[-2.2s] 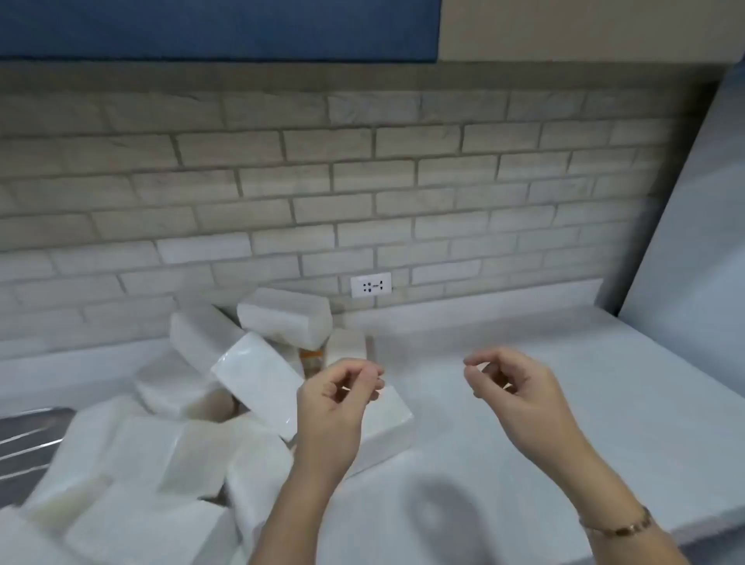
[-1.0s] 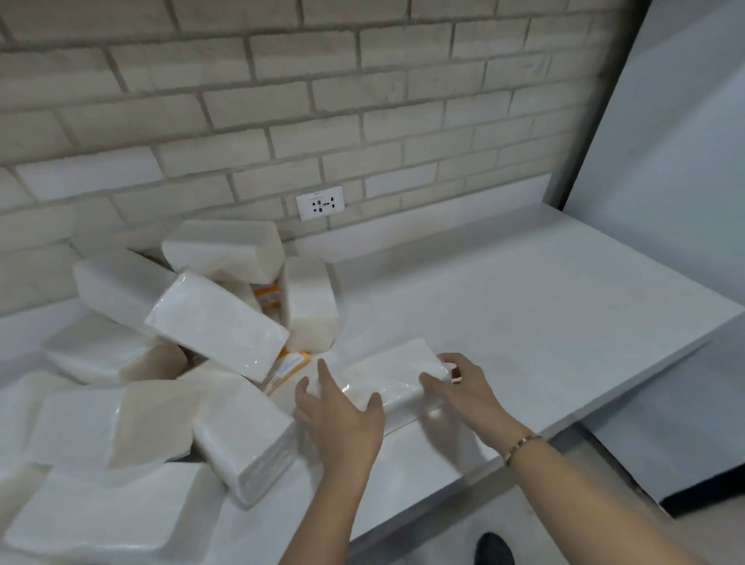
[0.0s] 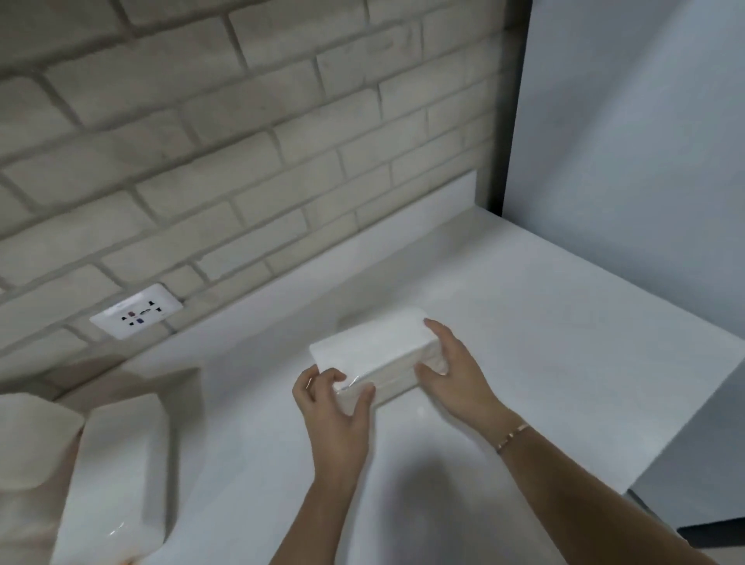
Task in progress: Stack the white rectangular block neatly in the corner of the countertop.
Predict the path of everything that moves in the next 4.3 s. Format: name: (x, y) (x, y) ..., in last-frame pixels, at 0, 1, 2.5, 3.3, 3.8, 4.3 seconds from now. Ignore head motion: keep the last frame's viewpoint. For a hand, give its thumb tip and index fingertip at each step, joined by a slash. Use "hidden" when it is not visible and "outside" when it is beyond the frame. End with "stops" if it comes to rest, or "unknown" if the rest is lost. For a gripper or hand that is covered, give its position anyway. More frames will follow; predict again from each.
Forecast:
white wrapped rectangular block: (375, 355) (461, 207) (475, 201) stops
left hand: (371, 396)/(350, 383) (455, 248)/(452, 217) (416, 270)/(412, 262) (269, 461)/(282, 459) outside outside
right hand: (419, 369)/(421, 326) (481, 237)/(463, 210) (457, 244)/(450, 225) (309, 436)/(304, 431) outside outside

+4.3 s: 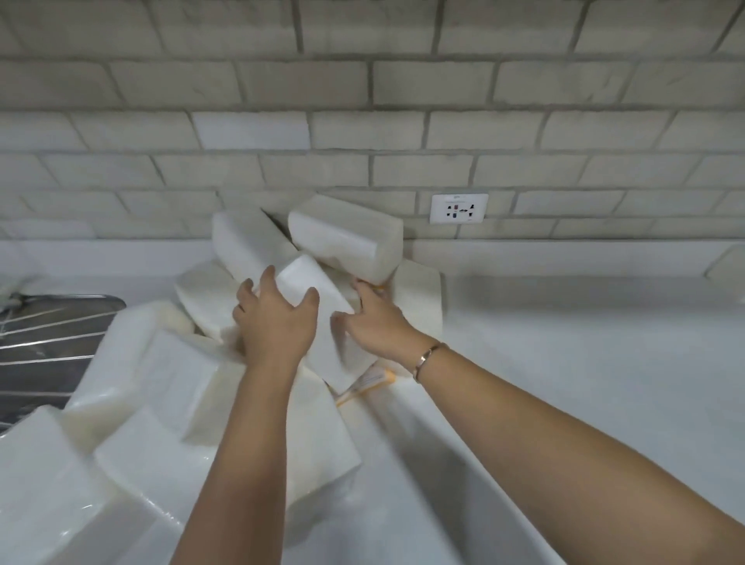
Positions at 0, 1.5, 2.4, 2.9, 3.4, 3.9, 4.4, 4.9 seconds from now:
white wrapped rectangular block: (322, 320) (576, 318) (703, 367) outside outside outside outside outside
left hand: (310, 293)/(270, 270) (599, 371)/(572, 307) (737, 408)/(695, 335) outside/(719, 324) outside outside outside (705, 354)/(711, 352)
right hand: (333, 318)/(348, 293) (666, 337)/(662, 306) outside/(741, 361) outside outside outside outside outside

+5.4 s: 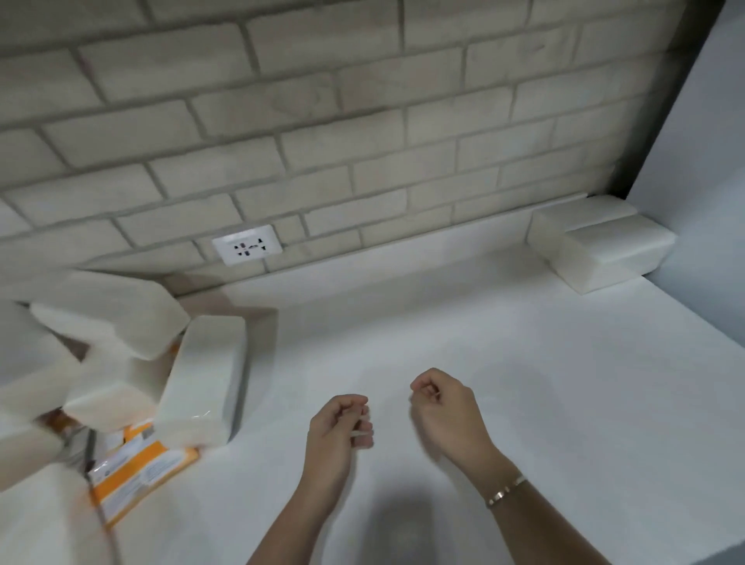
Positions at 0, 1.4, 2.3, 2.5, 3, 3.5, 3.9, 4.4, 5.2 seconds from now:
white wrapped rectangular block: hidden outside outside (36, 437) (327, 394) (486, 381) (589, 331) (625, 293) (648, 276)
left hand: (350, 413)/(362, 411) outside outside (43, 524)/outside (320, 467)/(307, 382) (475, 439)/(454, 374) (574, 384)/(558, 324) (620, 328)/(572, 304) (620, 299)/(600, 276)
right hand: (414, 400)/(405, 398) outside outside/(9, 452) (46, 459)/(98, 414) (344, 404)/(389, 374) (472, 398)/(472, 377) (583, 347)/(576, 328) (621, 310)/(624, 284) (672, 278)/(663, 257)

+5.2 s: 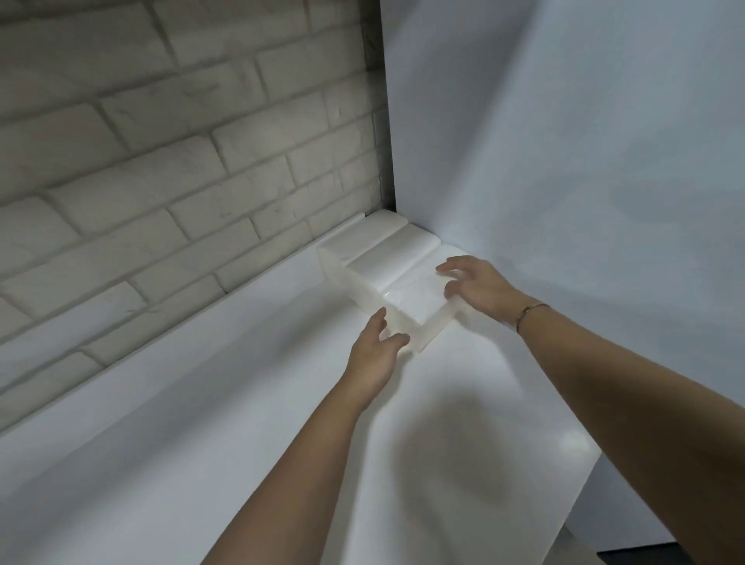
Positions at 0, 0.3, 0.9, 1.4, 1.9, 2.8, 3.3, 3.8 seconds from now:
left hand: (402, 338)/(386, 311) (355, 358)/(359, 346) outside unknown
right hand: (447, 292)/(436, 272) (441, 329)/(429, 313) outside unknown

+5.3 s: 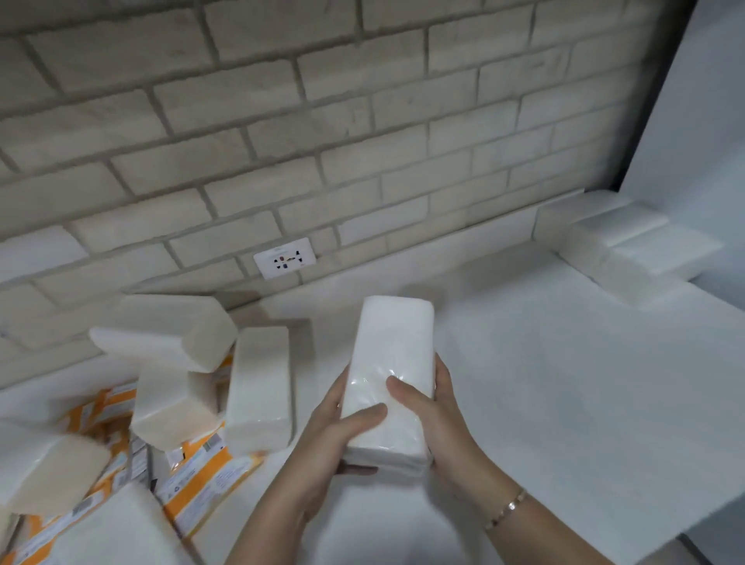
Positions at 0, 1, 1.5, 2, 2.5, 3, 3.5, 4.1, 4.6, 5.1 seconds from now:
white wrapped rectangular block: (391, 379) (635, 347) (670, 318) (695, 308) (703, 312) (710, 305) stops
left hand: (384, 410)/(375, 362) (639, 344)/(608, 348) (685, 323)/(662, 313) (721, 298)/(688, 293) (675, 298)/(678, 301) (477, 353)/(487, 346) (315, 439)/(326, 428) outside outside outside
right hand: (385, 385)/(410, 351) (655, 346)/(653, 329) (707, 304)/(692, 290) (719, 286)/(715, 274) (715, 289)/(721, 277) (576, 338)/(570, 325) (385, 414)/(379, 405) (148, 541)/(154, 516) outside/(92, 540) outside/(97, 543)

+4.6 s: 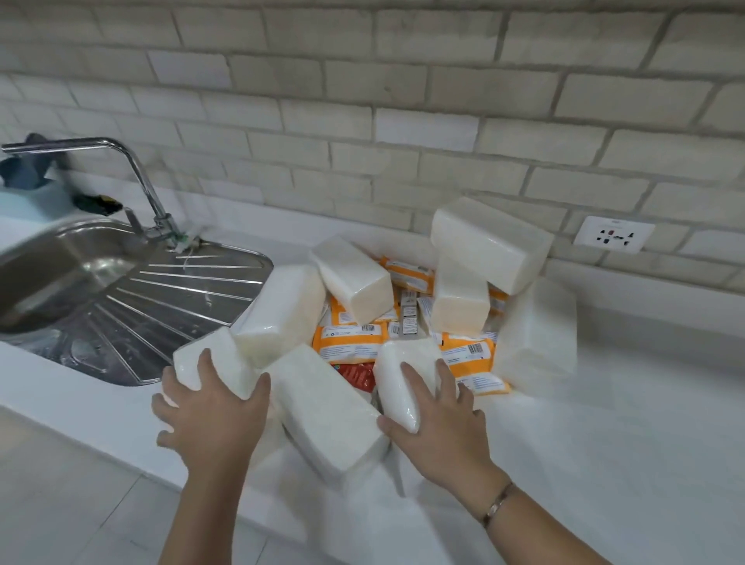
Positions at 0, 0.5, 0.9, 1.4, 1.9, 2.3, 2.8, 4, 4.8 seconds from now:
white wrapped rectangular block: (221, 384) (219, 391) (222, 327) (514, 347) (709, 399) outside outside outside outside
left hand: (268, 382)/(212, 362) (241, 387)/(197, 370) (212, 333)/(189, 313) (452, 335)/(465, 334) (577, 343)/(597, 385) outside outside outside outside
right hand: (381, 418)/(408, 361) (390, 416)/(412, 366) (403, 420)/(416, 369) (591, 323)/(563, 310) outside outside outside outside outside

